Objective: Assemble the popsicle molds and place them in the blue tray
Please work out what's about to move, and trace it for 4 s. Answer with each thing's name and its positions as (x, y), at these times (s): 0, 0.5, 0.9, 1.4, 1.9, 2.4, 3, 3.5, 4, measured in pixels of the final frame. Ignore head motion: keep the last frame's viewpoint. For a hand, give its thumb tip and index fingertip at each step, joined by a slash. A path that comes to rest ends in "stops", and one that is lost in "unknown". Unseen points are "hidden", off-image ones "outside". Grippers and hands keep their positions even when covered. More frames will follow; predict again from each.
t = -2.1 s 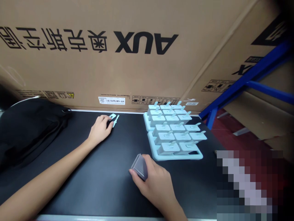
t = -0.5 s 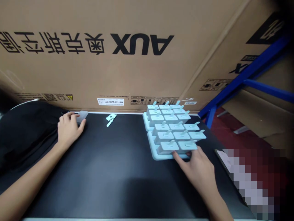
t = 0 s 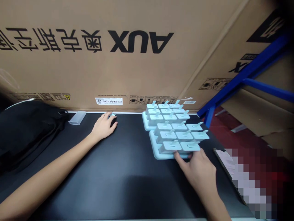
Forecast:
translucent popsicle cup: (78, 118) (78, 118) (78, 118) (82, 114) (89, 116) (89, 114) (91, 115) (87, 114) (87, 114)
blue popsicle stick lid: (113, 115) (110, 117) (103, 120) (96, 120) stops
translucent popsicle cup: (187, 152) (200, 163) (120, 126) (115, 117) (116, 106) (119, 119) (113, 118) (83, 127) (87, 120)
blue popsicle stick lid: (190, 146) (221, 163) (115, 122) (111, 117) (111, 121) stops
left hand: (116, 122)/(116, 117) (110, 121)/(112, 117) (108, 122)/(107, 118) (86, 120)/(87, 116) (83, 123)/(93, 119) (86, 119)/(90, 112) (91, 117)/(94, 113) (86, 122)/(87, 115) (85, 120)/(91, 115)
right hand: (176, 150)/(188, 156) (187, 160)/(192, 151) (115, 130)/(123, 120) (110, 120)/(119, 113) (112, 112)/(118, 101) (122, 124)/(125, 116) (112, 122)/(115, 114) (88, 137)/(87, 125) (175, 156)/(187, 151)

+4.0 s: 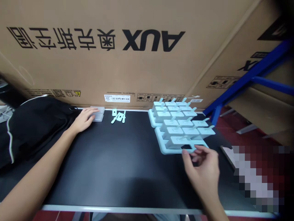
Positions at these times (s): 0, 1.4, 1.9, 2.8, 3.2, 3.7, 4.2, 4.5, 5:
translucent popsicle cup: (175, 145) (128, 116) (129, 111) (136, 114) (140, 113) stops
blue popsicle stick lid: (179, 141) (124, 115) (125, 111) (122, 112) hidden hidden hidden hidden hidden
blue popsicle stick lid: (206, 131) (206, 131) (206, 131) (206, 131) (206, 131) (206, 131) (206, 131) (207, 130) (216, 131)
right hand: (184, 150)/(196, 146) (131, 120)/(130, 111) (123, 115)/(129, 107) (137, 118)/(136, 110) (137, 125)/(129, 121) unknown

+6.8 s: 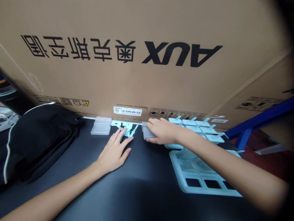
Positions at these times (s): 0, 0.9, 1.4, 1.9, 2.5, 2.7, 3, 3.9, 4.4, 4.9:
translucent popsicle cup: (149, 133) (154, 138) stops
translucent popsicle cup: (216, 172) (216, 172) (216, 172) (216, 172) (218, 173) (228, 173) (249, 195) (134, 123) (154, 147) (151, 145)
blue popsicle stick lid: (222, 166) (222, 166) (222, 166) (223, 167) (225, 166) (250, 175) outside (129, 134) hidden hidden
left hand: (129, 148)/(133, 139) (141, 148)/(146, 139) (157, 140)/(153, 132) (156, 140)/(153, 131) (156, 141)/(154, 134) (157, 141)/(153, 134) (156, 141)/(152, 131) (122, 141)/(122, 137) (130, 147)/(132, 140) (136, 151)/(138, 143)

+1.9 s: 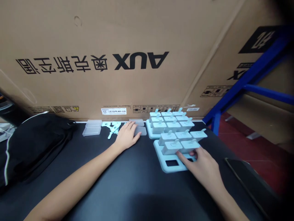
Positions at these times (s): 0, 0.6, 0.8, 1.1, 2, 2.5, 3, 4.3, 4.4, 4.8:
translucent popsicle cup: (187, 150) (188, 150) (194, 148) (196, 156) (120, 120) (139, 138) (137, 138) (142, 138) stops
blue popsicle stick lid: (190, 144) (192, 143) (206, 146) (224, 155) (116, 130) hidden hidden hidden hidden hidden
translucent popsicle cup: (170, 151) (170, 151) (170, 151) (170, 151) hidden hidden hidden (173, 149) (174, 150) (157, 142)
blue popsicle stick lid: (173, 145) (173, 145) (173, 145) (173, 145) hidden hidden hidden (178, 144) (180, 145) (152, 140)
left hand: (140, 133)/(138, 126) (140, 133)/(139, 128) (141, 133)/(138, 128) (139, 133)/(136, 126) (111, 137)/(111, 134) (117, 141)/(119, 135) (122, 143)/(124, 137) (138, 137)/(139, 131) (139, 137)/(140, 130) (127, 139)/(128, 136)
right hand: (178, 152)/(193, 157) (179, 150)/(190, 154) (186, 149)/(198, 151) (189, 158)/(190, 147) (112, 126)/(122, 116) (138, 148)/(139, 137) (140, 143)/(137, 139) (164, 146)/(175, 148) (166, 147)/(177, 149) (150, 144)/(154, 136)

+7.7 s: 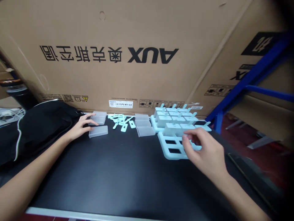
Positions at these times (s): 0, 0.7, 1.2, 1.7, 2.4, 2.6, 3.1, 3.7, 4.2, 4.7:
translucent popsicle cup: (99, 131) (95, 129) stops
translucent popsicle cup: (200, 134) (200, 134) (200, 133) (199, 132) (172, 120) (165, 116) (146, 107) (131, 112) (129, 109) (139, 116)
blue popsicle stick lid: (204, 128) (204, 128) (205, 129) (203, 127) (172, 116) (163, 112) (142, 104) (128, 111) hidden hidden
left hand: (94, 128)/(97, 126) (94, 125)/(96, 125) (95, 123)/(96, 123) (114, 130)/(117, 127) (143, 136)/(143, 128) (143, 136)/(142, 127) (132, 135)/(129, 131) (132, 135)/(129, 131) (132, 134)/(129, 130) (135, 127)/(136, 123)

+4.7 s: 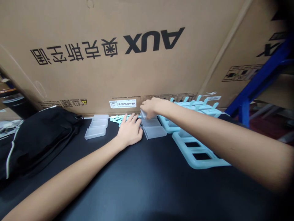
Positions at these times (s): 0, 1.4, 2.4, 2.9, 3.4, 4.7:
translucent popsicle cup: (209, 130) (209, 130) (209, 130) (209, 130) (205, 129) (227, 122)
blue popsicle stick lid: (212, 122) (212, 122) (212, 122) (212, 122) (206, 121) (237, 113)
left hand: (141, 127)/(142, 124) (140, 126)/(138, 120) (142, 128)/(142, 126) (145, 129)/(146, 127) (150, 134)/(149, 132) (144, 134)/(144, 132)
right hand: (148, 118)/(143, 111) (147, 117)/(143, 110) (156, 136)/(154, 131) (219, 121)/(217, 115) (197, 131)/(209, 121) (214, 124)/(221, 126)

